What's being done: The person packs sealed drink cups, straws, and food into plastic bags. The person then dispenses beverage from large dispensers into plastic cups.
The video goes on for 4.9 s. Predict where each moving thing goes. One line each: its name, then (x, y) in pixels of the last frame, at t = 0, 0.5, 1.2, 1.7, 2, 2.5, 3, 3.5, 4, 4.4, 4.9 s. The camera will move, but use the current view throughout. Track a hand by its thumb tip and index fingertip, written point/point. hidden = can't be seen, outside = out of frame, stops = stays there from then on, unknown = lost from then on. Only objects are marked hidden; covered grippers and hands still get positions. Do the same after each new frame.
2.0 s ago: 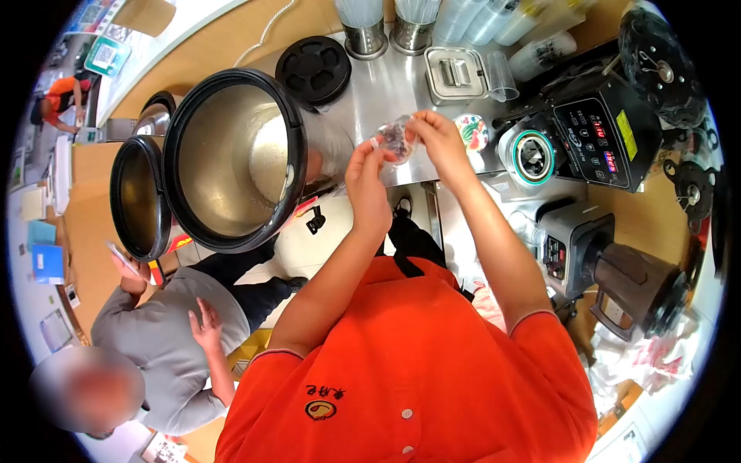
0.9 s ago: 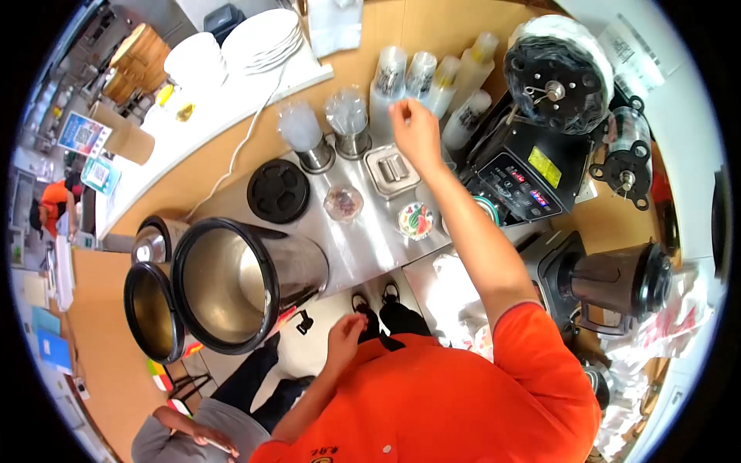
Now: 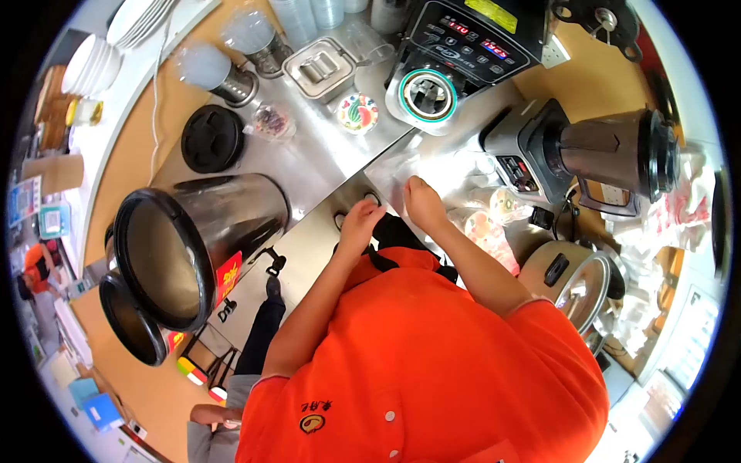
sealed cup with green and red lid: (357, 113) (357, 113) (357, 113) (357, 113) (357, 113) (357, 113) (357, 113) (357, 113) (340, 117) (316, 163) (326, 171)
clear plastic cup bag: (396, 194) (367, 227) (346, 232) (338, 247) (343, 234) (348, 230) (331, 242) (328, 228) (321, 166) (318, 169) (324, 175)
left hand: (381, 208)/(380, 204) (354, 210)/(357, 200) (323, 203)/(332, 210) (331, 214)/(330, 192) (337, 217)/(328, 197) (356, 235)/(352, 239) (312, 240)/(312, 243) (288, 217)/(307, 216) (305, 169)/(308, 166) (301, 168)/(303, 174) (297, 179)/(300, 179)
right hand: (406, 190)/(411, 186) (367, 196)/(366, 194) (445, 149)/(450, 146) (348, 230)/(348, 221) (344, 228)/(349, 227) (349, 232)/(363, 227) (356, 219)/(356, 224) (355, 206)/(346, 215) (350, 132)/(330, 102) (322, 178)/(304, 143) (336, 160)/(333, 163)

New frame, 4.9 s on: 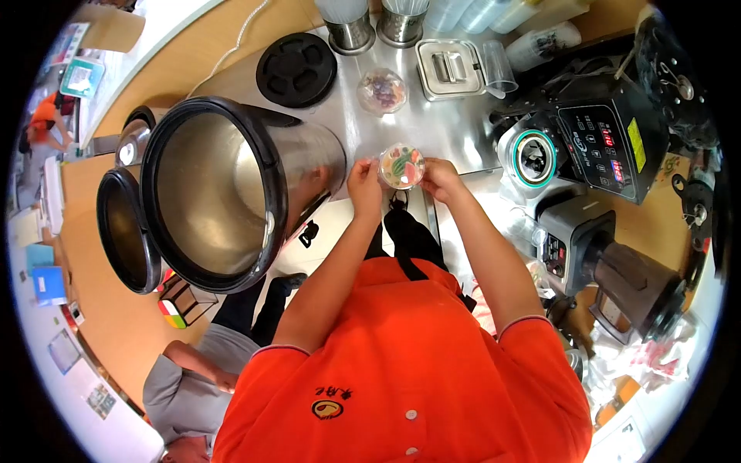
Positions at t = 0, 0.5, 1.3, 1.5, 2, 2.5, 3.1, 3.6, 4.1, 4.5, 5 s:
sealed cup with green and red lid: (402, 166) (403, 166) (408, 146) stops
clear plastic cup bag: (401, 170) (405, 169) (409, 151) stops
clear wrapped straw: hidden hidden hidden hidden hidden hidden hidden outside outside (455, 90) (328, 70)
left hand: (374, 161)/(376, 162) (374, 169)/(380, 168) (401, 171)/(401, 155) (394, 172)/(397, 154) (394, 172)/(397, 157) (397, 174)/(400, 158) (395, 174)/(395, 158) (401, 172)/(399, 159) (409, 161)/(368, 124) (418, 138)/(433, 136) (370, 91)/(361, 95)
right hand: (417, 161)/(412, 162) (433, 159)/(433, 151) (394, 3)/(407, 1) outside/(404, 1) outside/(404, 2) outside outside outside outside (479, 38)/(452, 48) (379, 37)/(379, 39)

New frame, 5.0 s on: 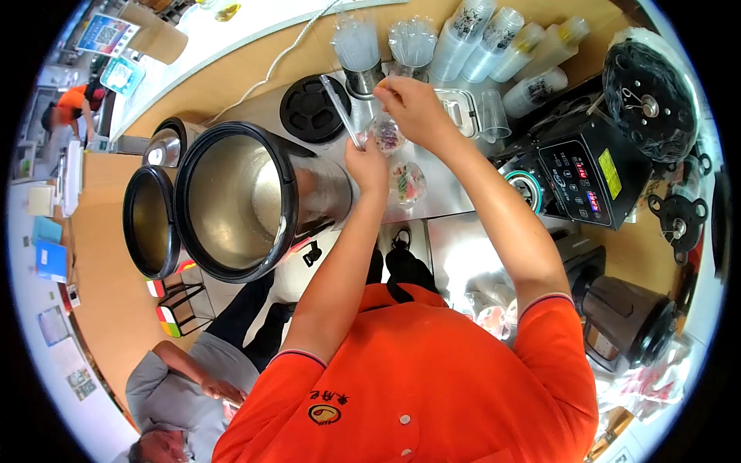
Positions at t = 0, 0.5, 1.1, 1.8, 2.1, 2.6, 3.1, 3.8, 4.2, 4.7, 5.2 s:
clear wrapped straw: (342, 112) (350, 117) (376, 124) stops
clear wrapped straw: hidden hidden (438, 133) (408, 164) (525, 269) (527, 342) (511, 329) hidden hidden hidden hidden
left hand: (375, 133)/(368, 136) (370, 141)/(373, 143) (386, 175)/(381, 167) (399, 191)/(396, 190) (510, 277)/(513, 256) (498, 329)/(503, 324) (488, 334)/(499, 329) (448, 285)/(454, 280) (396, 270)/(398, 263) (398, 269)/(400, 263) (396, 275)/(397, 270)
right hand: (381, 89)/(382, 90) (374, 112)/(376, 97) (435, 119)/(427, 113) (408, 166)/(398, 145) (550, 265)/(540, 253) (556, 350)/(557, 345) (527, 322)/(528, 319) (415, 73)/(419, 69) (354, 52)/(364, 51) (366, 47)/(373, 46) (364, 41)/(373, 39)

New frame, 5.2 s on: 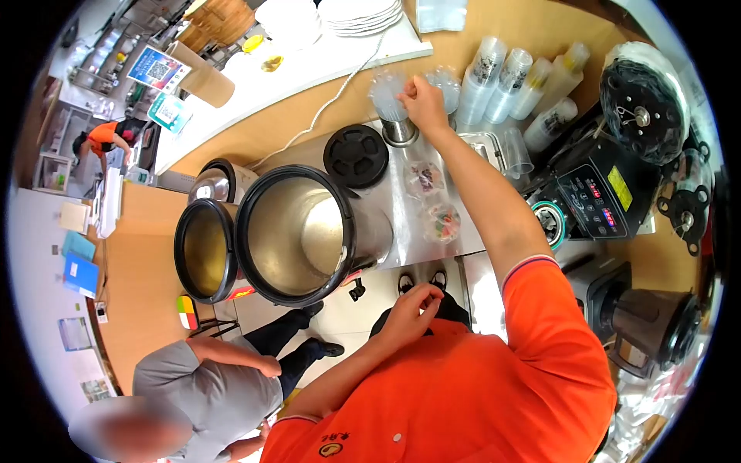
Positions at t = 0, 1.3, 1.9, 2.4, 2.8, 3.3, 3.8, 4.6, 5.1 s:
clear wrapped straw: (399, 95) (593, 363) (572, 337) (564, 343) hidden hidden hidden hidden hidden
bagged sealed cup with orange patterned lid: (525, 346) (525, 346) (525, 346) (539, 352) (527, 349) (522, 345) (527, 347) hidden hidden
left hand: (437, 302)/(439, 297) (564, 328)/(562, 324) (559, 330)/(562, 330) (558, 358)/(572, 344) (533, 353)/(542, 353) (517, 345)/(532, 332) (535, 343)/(542, 338) (321, 387)/(325, 385) (268, 372)/(276, 374)
right hand: (399, 94)/(406, 92) (603, 370)/(606, 364) (582, 336)/(583, 330) (576, 341)/(576, 334) (565, 366)/(578, 357) (531, 360)/(545, 352) (529, 357)/(537, 351) (265, 343)/(266, 341) (228, 295)/(228, 290)

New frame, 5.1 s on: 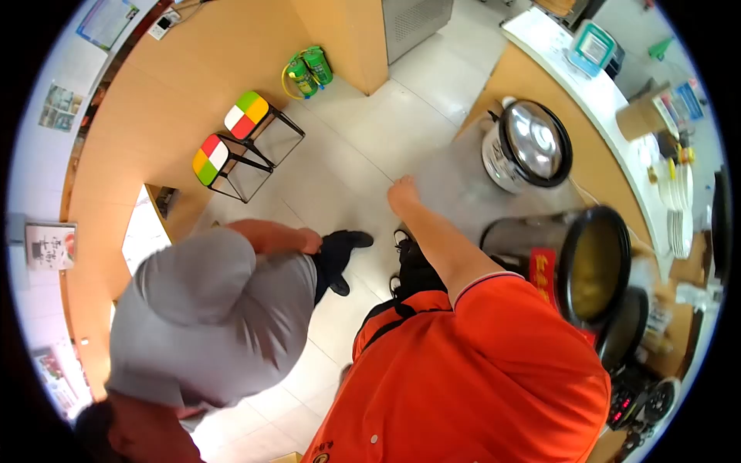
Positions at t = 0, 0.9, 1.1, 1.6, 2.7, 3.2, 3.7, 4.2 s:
left hand: (340, 305)/(340, 308) (279, 169)/(282, 179) (287, 110)/(287, 120) (362, 21)/(358, 26) outside outside outside outside
right hand: (398, 200)/(398, 191) (396, 168)/(398, 176) (398, 103)/(399, 108) (469, 31)/(472, 35) outside outside outside outside

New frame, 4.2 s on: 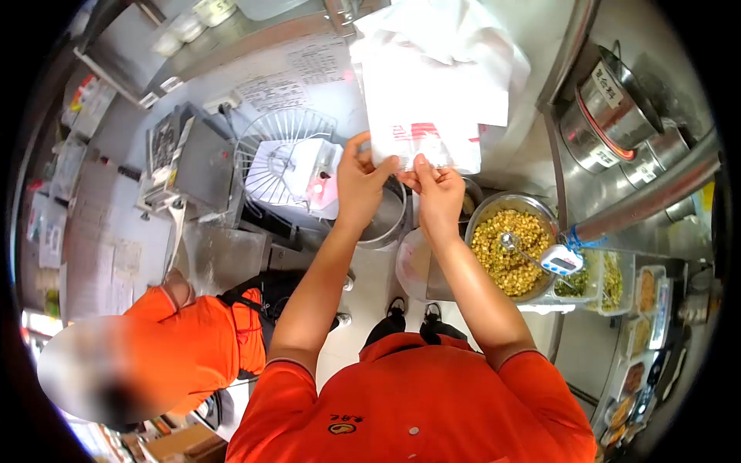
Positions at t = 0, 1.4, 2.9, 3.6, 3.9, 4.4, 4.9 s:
plastic bag with red smiley print: (426, 122) (442, 100) (443, 101) (454, 152) (432, 218) (300, 439) outside
left hand: (395, 155)/(382, 139) (401, 161)/(387, 155) (415, 118)/(409, 126) (437, 158)/(431, 159) (408, 200)/(405, 199) (291, 431)/(291, 423) outside
right hand: (421, 153)/(414, 164) (435, 212)/(429, 222) (443, 195)/(439, 200) (464, 171)/(451, 187) (421, 275)/(420, 295) (309, 407)/(314, 405) outside

